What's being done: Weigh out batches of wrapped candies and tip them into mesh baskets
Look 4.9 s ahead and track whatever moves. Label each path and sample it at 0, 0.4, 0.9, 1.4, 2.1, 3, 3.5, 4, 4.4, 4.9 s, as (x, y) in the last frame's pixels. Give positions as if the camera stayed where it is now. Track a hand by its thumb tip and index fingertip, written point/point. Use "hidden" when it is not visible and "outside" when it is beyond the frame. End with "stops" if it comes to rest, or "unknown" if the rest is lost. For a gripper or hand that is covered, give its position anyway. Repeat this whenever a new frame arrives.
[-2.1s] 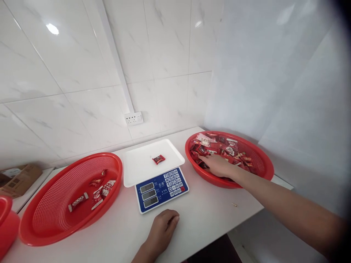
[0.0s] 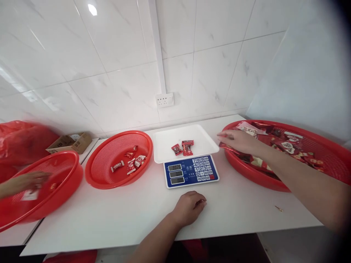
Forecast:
red packet with cream stripes: (259, 162) (259, 162) (259, 162) (265, 161) (248, 145) (174, 146) stops
right hand: (218, 137)/(217, 137) (265, 151)/(259, 140) (261, 156)/(269, 160) (262, 161)/(259, 154) (247, 138)/(244, 132) (249, 154)/(247, 144) unknown

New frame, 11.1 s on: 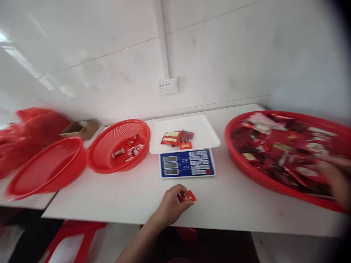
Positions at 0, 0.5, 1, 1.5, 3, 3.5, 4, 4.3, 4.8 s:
long red candy with yellow lettering: (189, 196) (193, 199) (193, 200) (193, 200) (194, 202) (196, 197) hidden hidden hidden
orange-red wrapped candy: hidden hidden hidden hidden hidden hidden (230, 147) (189, 142) (189, 142)
left hand: (192, 201)/(187, 197) (198, 203)/(198, 195) (197, 203)/(198, 195) (198, 203)/(199, 194) (199, 208)/(199, 194) (198, 206)/(203, 201) (197, 203)/(203, 201) stops

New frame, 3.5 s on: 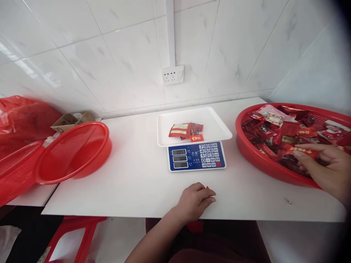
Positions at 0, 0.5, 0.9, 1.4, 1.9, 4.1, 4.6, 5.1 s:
long red candy with yellow lettering: (210, 190) hidden hidden hidden hidden (153, 118) hidden hidden
orange-red wrapped candy: hidden (244, 138) (199, 134) stops
left hand: (213, 198)/(217, 194) (212, 196)/(217, 193) (211, 195)/(217, 193) (211, 195)/(217, 192) (211, 194)/(217, 191) (152, 124)/(153, 110) unknown

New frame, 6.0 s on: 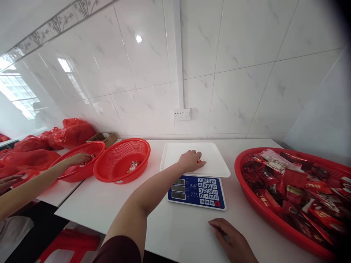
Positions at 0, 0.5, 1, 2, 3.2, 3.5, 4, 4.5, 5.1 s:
small bunch of red candies: (200, 161) (185, 151) hidden hidden hidden hidden hidden hidden hidden
cream floral packet with Chinese characters: (276, 166) (276, 166) (276, 166) (276, 166) (276, 166) (276, 166) (283, 168) (266, 167) hidden
left hand: (206, 162)/(200, 159) (189, 151)/(185, 151) (146, 150)/(143, 149) (212, 224)/(214, 232) (211, 228)/(214, 235) (212, 227)/(214, 235) stops
right hand: (212, 228)/(208, 227) (212, 227)/(208, 226) (213, 226)/(207, 226) (294, 180)/(294, 168) (315, 205)/(295, 180) (304, 182)/(284, 167) (284, 174)/(285, 179) (301, 191)/(287, 181) (249, 186)/(245, 179)

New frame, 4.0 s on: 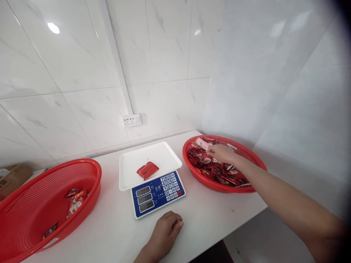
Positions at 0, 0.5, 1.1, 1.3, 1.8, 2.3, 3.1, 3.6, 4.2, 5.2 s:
cream floral packet with Chinese characters: (210, 149) (205, 154) hidden (175, 211) (168, 223) (178, 238) (178, 231) (179, 231) (177, 217) (188, 224)
left hand: (181, 220)/(184, 225) (181, 221)/(184, 225) (183, 221)/(185, 223) (166, 225)/(179, 201) (167, 227)/(167, 205) (160, 222)/(164, 201) (158, 208)/(160, 191) (159, 206)/(160, 189) (173, 227)/(174, 205) (188, 229)/(180, 200)
right hand: (208, 152)/(209, 156) (217, 160)/(210, 156) (197, 170)/(194, 165) (192, 202)/(178, 203) (185, 221)/(181, 221) outside (191, 261)/outside (194, 258)/outside (199, 214)/(188, 205) (188, 224)/(197, 233)

